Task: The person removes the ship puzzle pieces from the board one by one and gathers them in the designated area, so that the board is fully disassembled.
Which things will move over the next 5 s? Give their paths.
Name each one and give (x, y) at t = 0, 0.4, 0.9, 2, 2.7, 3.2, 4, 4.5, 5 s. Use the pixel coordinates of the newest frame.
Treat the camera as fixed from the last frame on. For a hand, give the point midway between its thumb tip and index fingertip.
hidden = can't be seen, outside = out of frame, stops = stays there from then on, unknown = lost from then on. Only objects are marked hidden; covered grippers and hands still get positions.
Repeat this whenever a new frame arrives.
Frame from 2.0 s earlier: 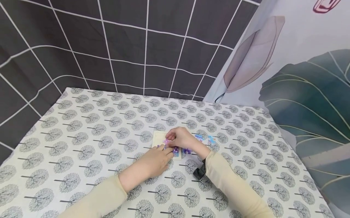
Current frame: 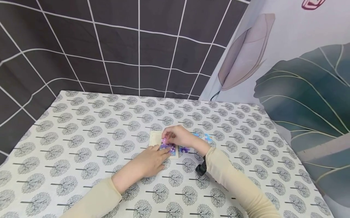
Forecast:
pink puzzle piece: (165, 142) (169, 139) (180, 138) (199, 146) (197, 146) (196, 149) hidden hidden hidden
left hand: (171, 161) (163, 164) (161, 165) stops
right hand: (165, 141) (170, 139) (181, 138) (201, 146) (198, 146) (198, 147) (185, 144) (172, 145) (171, 146)

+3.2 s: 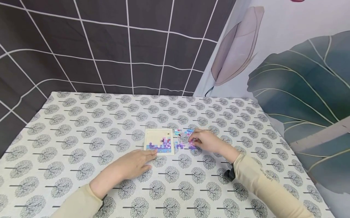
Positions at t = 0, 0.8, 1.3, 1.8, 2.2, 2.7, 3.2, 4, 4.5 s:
magenta and dark purple puzzle piece: (166, 142) (166, 142) (165, 142) (166, 142) (166, 141) (165, 141) (168, 142) (189, 145) (200, 145)
right hand: (193, 144) (181, 141) (168, 142) (167, 144) (167, 144) (166, 143) (170, 143) (190, 147) (202, 147)

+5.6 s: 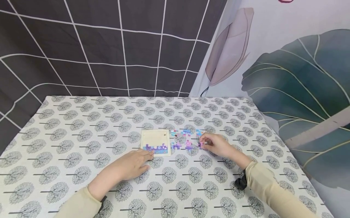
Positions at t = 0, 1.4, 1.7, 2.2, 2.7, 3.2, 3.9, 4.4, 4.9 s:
light blue and purple corner puzzle piece: (147, 148) (147, 148) (147, 148) (147, 148) (147, 148) (146, 148) (148, 147) (152, 144) (160, 148)
right hand: (203, 146) (188, 136) (174, 137) (154, 146) (148, 148) (148, 149) (150, 150) (153, 145) (162, 149)

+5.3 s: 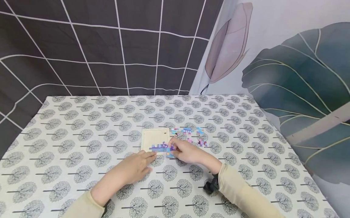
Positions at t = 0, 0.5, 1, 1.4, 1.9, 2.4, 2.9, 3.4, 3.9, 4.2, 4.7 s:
light blue and purple corner puzzle piece: (171, 152) (178, 160) stops
left hand: (156, 163) (156, 163) (156, 163) (156, 162) (164, 162) stops
right hand: (172, 153) (178, 161) (178, 160) (177, 159) (171, 153) (163, 144) (156, 144) (156, 148) stops

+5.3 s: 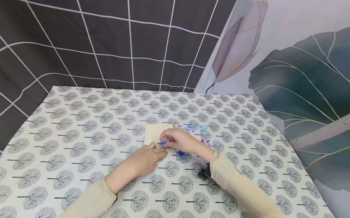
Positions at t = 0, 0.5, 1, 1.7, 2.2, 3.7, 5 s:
wide blue and purple edge puzzle piece: (163, 143) (173, 143) (187, 147) (194, 153) stops
right hand: (164, 144) (175, 145) (188, 149) (195, 156) (195, 157) (180, 146) (168, 144)

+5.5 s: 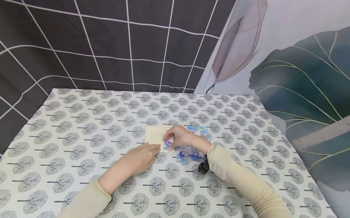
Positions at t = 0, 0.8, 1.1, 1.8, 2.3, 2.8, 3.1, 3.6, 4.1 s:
blue and purple dotted corner puzzle piece: (167, 145) (168, 144) (168, 145) (180, 148) (189, 151) (196, 154) (197, 156) (206, 157) (210, 156)
right hand: (168, 147) (168, 147) (169, 145) (182, 148) (190, 151) (198, 155) (200, 157) (208, 156) (211, 155)

